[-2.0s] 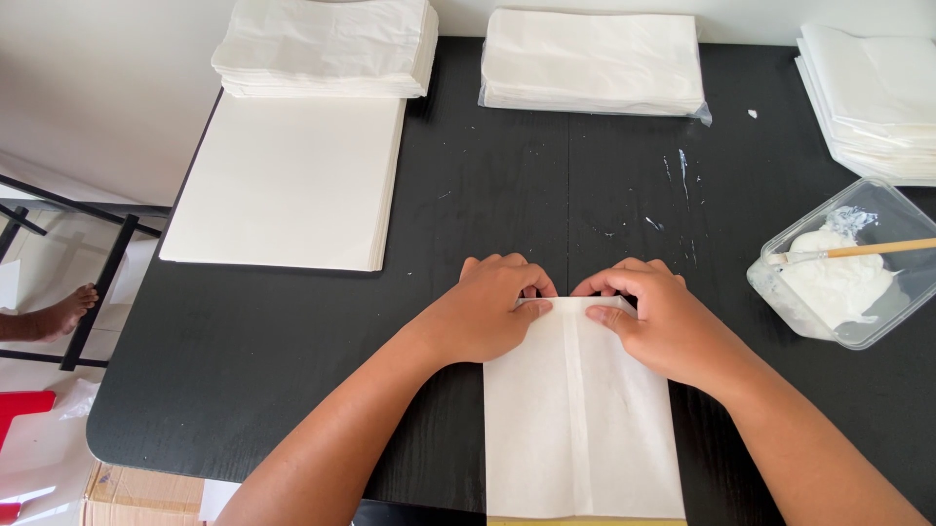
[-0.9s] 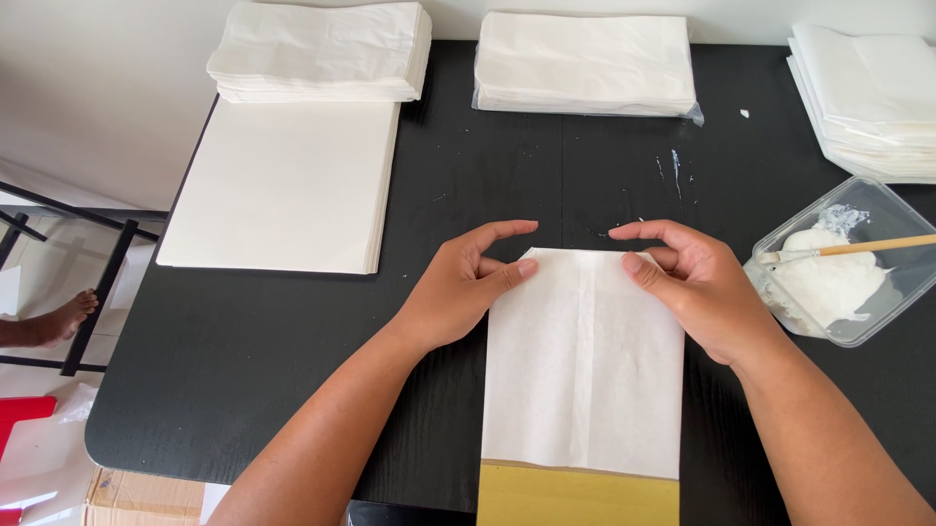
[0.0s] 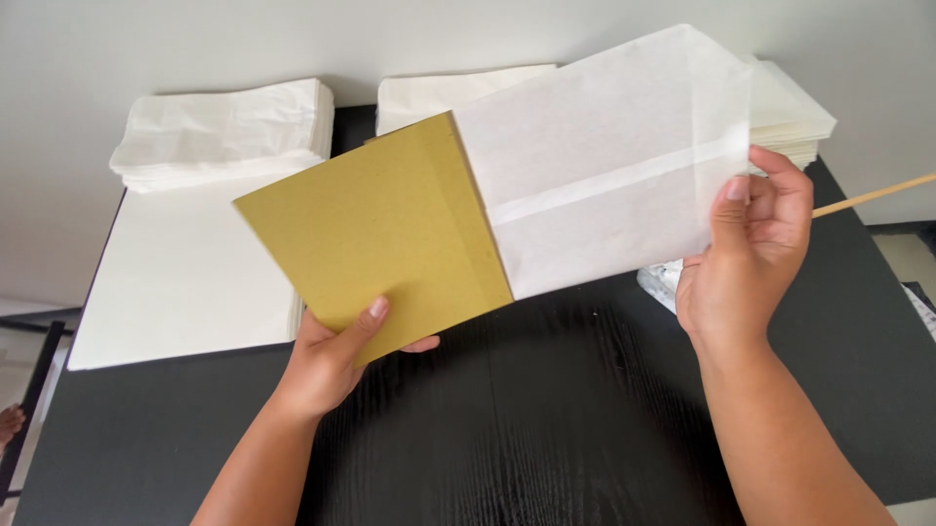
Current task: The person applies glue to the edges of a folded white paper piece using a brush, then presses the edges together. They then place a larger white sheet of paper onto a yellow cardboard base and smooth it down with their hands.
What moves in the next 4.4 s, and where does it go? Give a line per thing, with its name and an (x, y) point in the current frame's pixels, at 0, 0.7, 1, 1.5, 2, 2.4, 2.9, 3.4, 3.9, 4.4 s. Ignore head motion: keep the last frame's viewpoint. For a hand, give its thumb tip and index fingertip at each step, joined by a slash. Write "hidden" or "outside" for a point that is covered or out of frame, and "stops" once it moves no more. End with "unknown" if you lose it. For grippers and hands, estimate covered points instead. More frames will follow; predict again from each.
folded white paper bag: (607, 164) (594, 172) (683, 142) (905, 82) (703, 110) (582, 176) (492, 225) (319, 200) (338, 201) (360, 211)
yellow cardboard template: (417, 226) (390, 234) (411, 217) (359, 155) (447, 308) (450, 343) (436, 353) stops
left hand: (383, 302)/(398, 263) (356, 300)/(375, 271) (334, 297)/(348, 258) (286, 274)/(291, 227) (329, 314)/(352, 290) (347, 301)/(363, 307) (353, 320)/(435, 276) (308, 259)/(310, 239) (322, 263)/(324, 242) (337, 272)/(344, 255)
right hand: (735, 179)/(752, 159) (715, 179)/(724, 183) (793, 160)/(812, 168) outside (719, 240)/(691, 258) (617, 275)/(618, 297) (549, 315)/(555, 325) (574, 236)/(593, 183) (569, 235)/(590, 180) (572, 233)/(566, 197)

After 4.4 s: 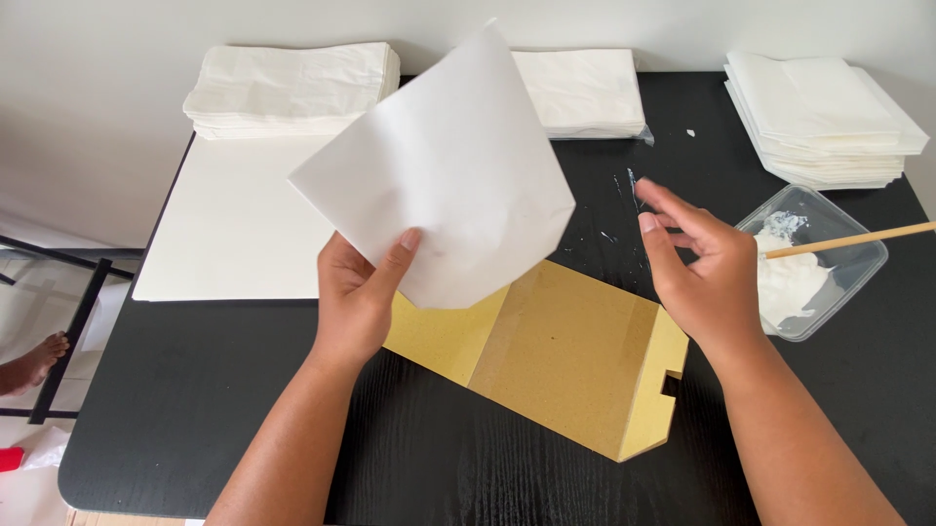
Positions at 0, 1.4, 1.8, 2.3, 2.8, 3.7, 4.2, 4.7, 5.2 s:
folded white paper bag: (439, 175) (529, 230) (505, 204) (516, 356) (564, 191) (901, 35) (829, 94) (818, 99) (818, 99)
left hand: (410, 234)/(416, 218) (489, 269)/(490, 241) (457, 262)/(459, 241) (464, 290)/(461, 212) (510, 304)/(515, 300) (459, 275)/(457, 234) (459, 283)/(464, 241) (463, 290)/(469, 257) (400, 226)/(402, 224)
right hand: (647, 222)/(644, 185) (615, 277)/(614, 204) (679, 201)/(681, 187) (585, 293)/(563, 240) (652, 235)/(663, 198) (932, 102)/outside (877, 123)/(926, 118) (778, 132)/(795, 112) (610, 208)/(597, 199)

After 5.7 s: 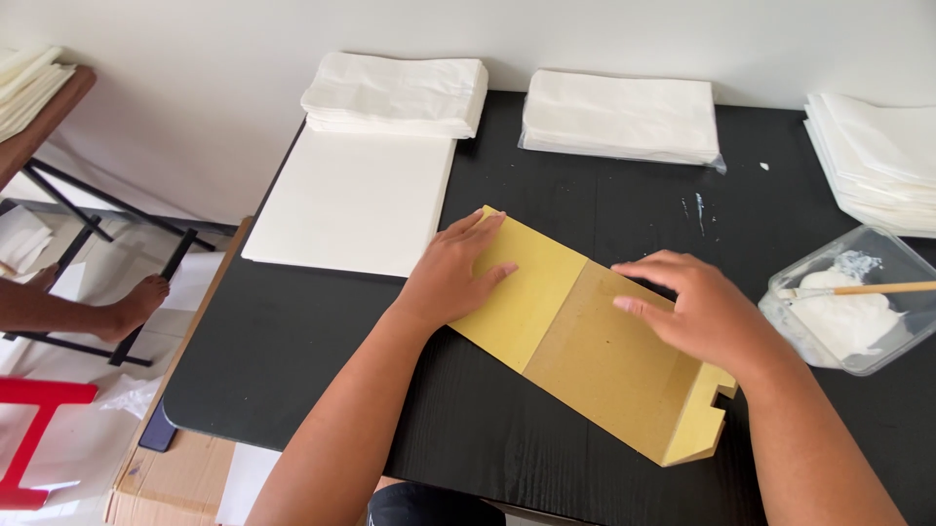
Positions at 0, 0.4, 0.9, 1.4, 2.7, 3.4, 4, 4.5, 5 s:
yellow cardboard template: (560, 319) (559, 318) (576, 299) (571, 210) (599, 310) (601, 321) stops
large white paper sheet: (355, 200) (355, 200) (355, 200) (355, 200) (355, 200) (350, 195) (350, 188) (351, 185) (345, 180)
left hand: (510, 268)/(502, 215) (514, 267)/(482, 213) (462, 232)/(457, 210) (438, 231)/(435, 218) (384, 285)/(404, 230) (378, 264)/(391, 243) (372, 233)/(377, 211) (360, 217)/(359, 195) (360, 216)/(361, 197)
right hand: (621, 301)/(613, 273) (629, 329)/(629, 274) (682, 248)/(688, 238) (710, 229)/(792, 174) (679, 256)/(691, 223) (638, 277)/(636, 261) (630, 278)/(627, 266) (626, 277)/(622, 268) (534, 293)/(532, 248)

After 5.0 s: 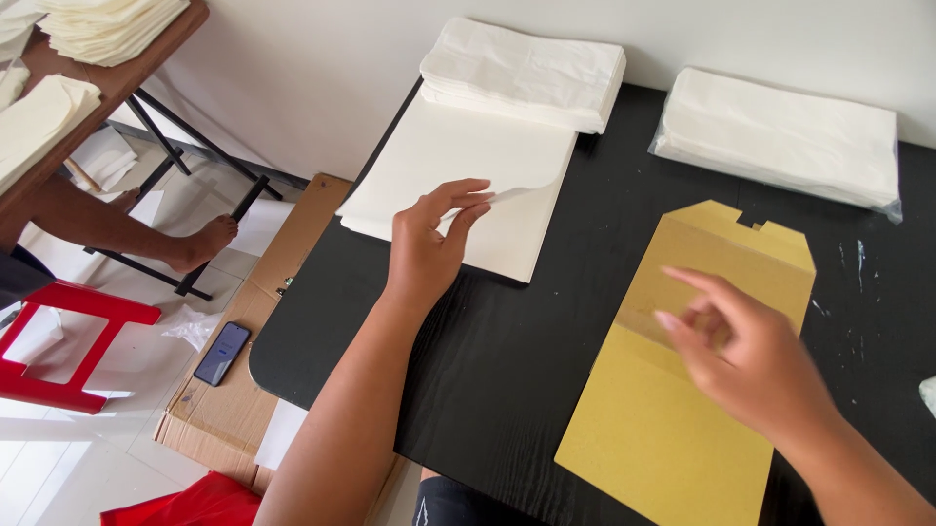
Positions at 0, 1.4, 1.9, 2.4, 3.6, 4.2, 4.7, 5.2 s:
large white paper sheet: (468, 164) (510, 163) (516, 160) (517, 157) (510, 116) (731, 201) (908, 268) outside
stack of crinkled white paper bags: (522, 75) (522, 75) (524, 60) (525, 59) (519, 47) (517, 65) (564, 84) (564, 84)
left hand: (479, 207)/(485, 186) (544, 128)/(551, 116) (506, 104)/(566, 111) (528, 117)/(532, 102) (519, 82)/(540, 57) (534, 116)/(545, 71) (599, 235)/(768, 155) (664, 259)/(654, 214)
right hand: (663, 326)/(664, 273) (517, 243)/(502, 237) (518, 242)/(503, 236) (517, 240)/(501, 235) (554, 201)/(541, 197) unknown

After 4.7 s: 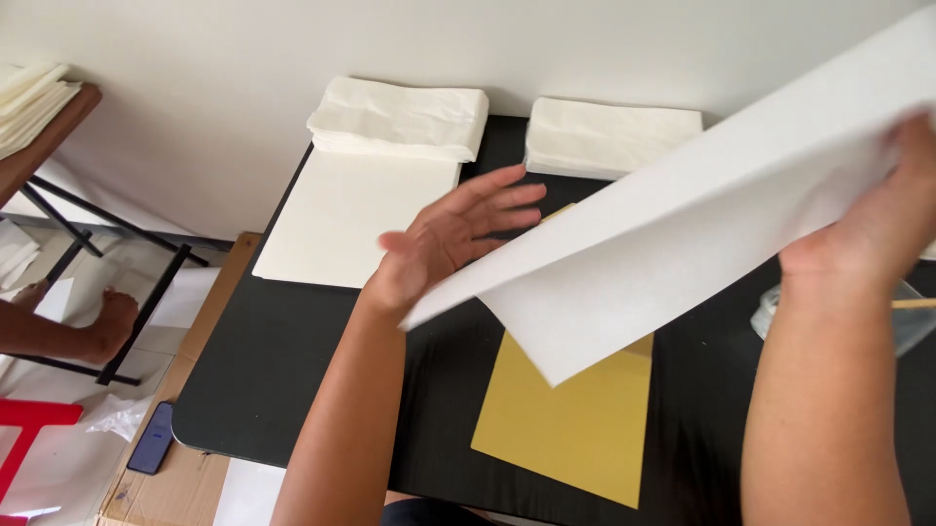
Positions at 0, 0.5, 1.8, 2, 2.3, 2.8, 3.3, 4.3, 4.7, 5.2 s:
yellow cardboard template: (573, 387) (573, 387) (655, 359) (653, 361) (647, 368) (638, 377) (585, 389) (588, 375) stops
large white paper sheet: (658, 234) (645, 231) (513, 244) (509, 247) (525, 248) (483, 331) (622, 264) (542, 272) (579, 218) (579, 218)
left hand: (377, 246)/(519, 172) (500, 262)/(494, 230) (402, 235)/(400, 233) (414, 241)/(400, 221) (427, 248)/(410, 222) (452, 257)/(436, 226) (479, 267)/(473, 236) (500, 289)/(501, 255) (495, 281)/(503, 251) (502, 281)/(504, 245)
right hand: (916, 126)/(888, 92) (826, 253)/(825, 239) outside/(793, 431) unknown

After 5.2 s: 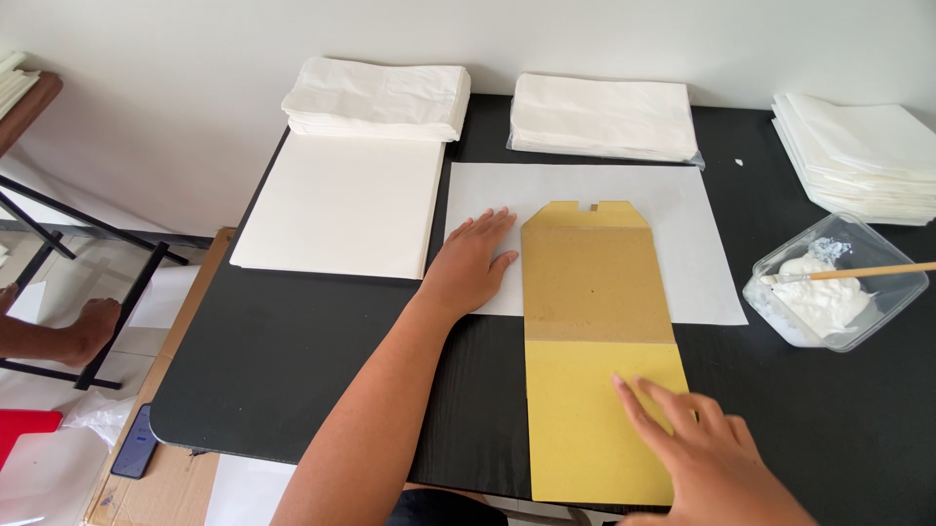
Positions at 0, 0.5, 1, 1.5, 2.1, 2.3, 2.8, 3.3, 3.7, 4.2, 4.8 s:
left hand: (510, 250)/(512, 214) (511, 227)/(504, 222) (534, 360)/(526, 353) (568, 338)/(606, 335) (595, 304)/(600, 280) (598, 302)/(599, 293) (576, 275)/(591, 267) (557, 260)/(554, 257) (652, 422)/(651, 407) (645, 228)/(640, 202) (600, 226)/(607, 224)
right hand: (605, 523)/(615, 376) (577, 324)/(579, 265) (578, 310)/(580, 257) (602, 286)/(593, 253) (606, 293)/(599, 263) (602, 299)/(596, 265) (634, 293)/(602, 234) (638, 291)/(624, 222) (658, 264)/(645, 212) (665, 244)/(664, 241) (725, 235)/(655, 219)

